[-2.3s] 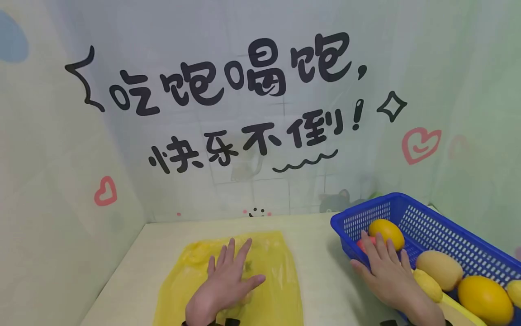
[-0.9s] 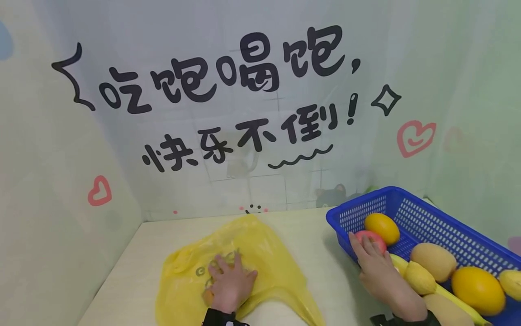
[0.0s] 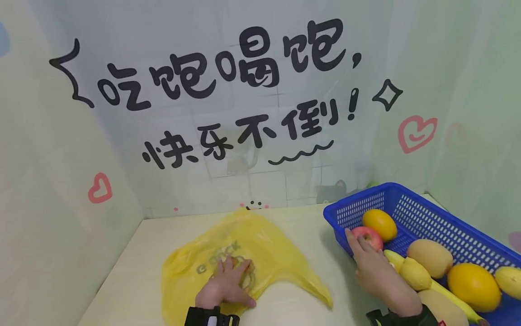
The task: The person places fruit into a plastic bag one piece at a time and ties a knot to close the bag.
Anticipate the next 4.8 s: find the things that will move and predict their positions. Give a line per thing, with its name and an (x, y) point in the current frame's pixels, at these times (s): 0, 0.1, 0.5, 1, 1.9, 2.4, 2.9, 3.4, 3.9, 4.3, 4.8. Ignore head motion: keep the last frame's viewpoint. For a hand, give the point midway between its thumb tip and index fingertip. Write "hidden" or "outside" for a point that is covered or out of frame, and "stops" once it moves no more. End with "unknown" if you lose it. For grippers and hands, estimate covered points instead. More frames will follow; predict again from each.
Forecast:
yellow plastic bag: (234, 265) (232, 265) (226, 272) (227, 278) (230, 277) (229, 277) (233, 274) (246, 275) (262, 278) (255, 278) (245, 278)
left hand: (250, 276) (249, 274) (252, 271) (255, 269) (260, 275) (267, 268) (262, 255) (262, 248) (259, 244) (229, 229) (207, 224)
right hand: (344, 244) (344, 244) (345, 244) (344, 239) (339, 244) (339, 245) (334, 242) (288, 268) (277, 293) unknown

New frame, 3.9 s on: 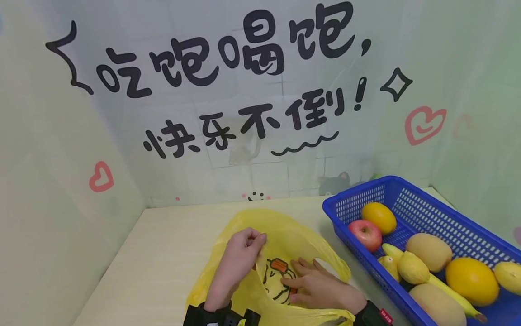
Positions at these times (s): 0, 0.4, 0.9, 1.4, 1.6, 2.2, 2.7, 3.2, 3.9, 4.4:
yellow plastic bag: (265, 270) (259, 270) (248, 269) (262, 271) (267, 269) (264, 268) stops
left hand: (263, 236) (232, 221) (210, 216) (234, 224) (240, 223) stops

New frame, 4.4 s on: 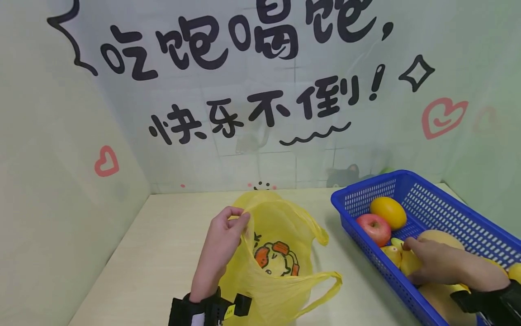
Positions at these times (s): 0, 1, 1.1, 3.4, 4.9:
yellow plastic bag: (269, 261) (268, 262) (267, 263) (259, 263) (256, 259)
yellow pear: (413, 264) (322, 233) (308, 239) (262, 265) (252, 257)
left hand: (247, 212) (250, 213) (250, 213) (230, 208) (236, 209)
right hand: (393, 260) (309, 229) (296, 235) (250, 261) (340, 228)

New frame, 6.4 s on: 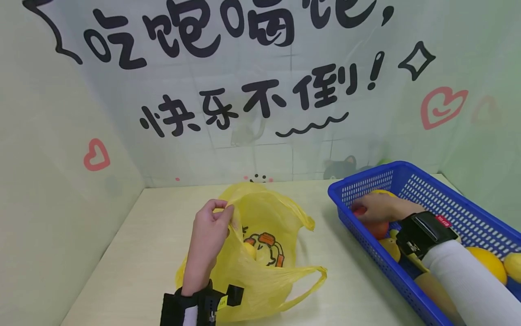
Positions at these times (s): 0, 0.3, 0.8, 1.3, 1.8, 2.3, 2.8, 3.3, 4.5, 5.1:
yellow plastic bag: (252, 254) (251, 254) (251, 254) (252, 254) (251, 254) (252, 254) (250, 254) (245, 254) (241, 248) (242, 245)
red apple: (372, 224) (373, 225) (375, 225) (372, 217) (375, 198) (346, 188) (305, 211) (272, 230) (268, 212) (251, 228)
right hand: (345, 215) (355, 220) (357, 224) (356, 219) (358, 196) (332, 189) (292, 210) (260, 229) (257, 211) (241, 225)

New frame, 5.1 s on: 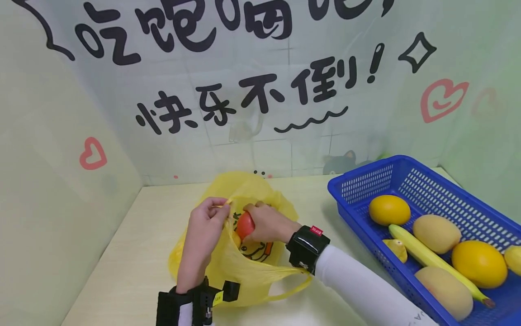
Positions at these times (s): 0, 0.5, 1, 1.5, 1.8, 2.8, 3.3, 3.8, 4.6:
red apple: (250, 225) (256, 229) (259, 225) stops
left hand: (228, 202) (217, 204) (219, 205) stops
right hand: (240, 222) (248, 229) (252, 222) (254, 224) (251, 224) (319, 183) (361, 180) (360, 194) (366, 208)

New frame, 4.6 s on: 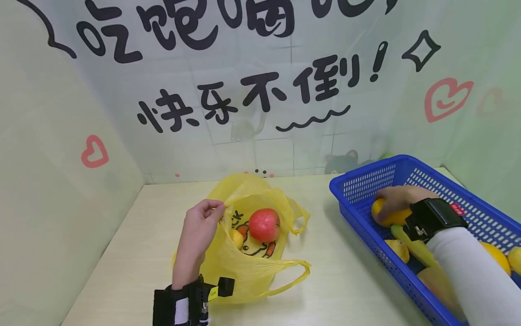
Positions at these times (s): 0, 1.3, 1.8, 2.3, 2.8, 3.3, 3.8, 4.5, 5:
small orange: (392, 210) (388, 184) (345, 195) (295, 225) (264, 245) (259, 250) (254, 252) (251, 255) (250, 255)
right hand: (368, 208) (363, 182) (324, 193) (279, 225) (254, 244) (246, 250) (241, 251) stops

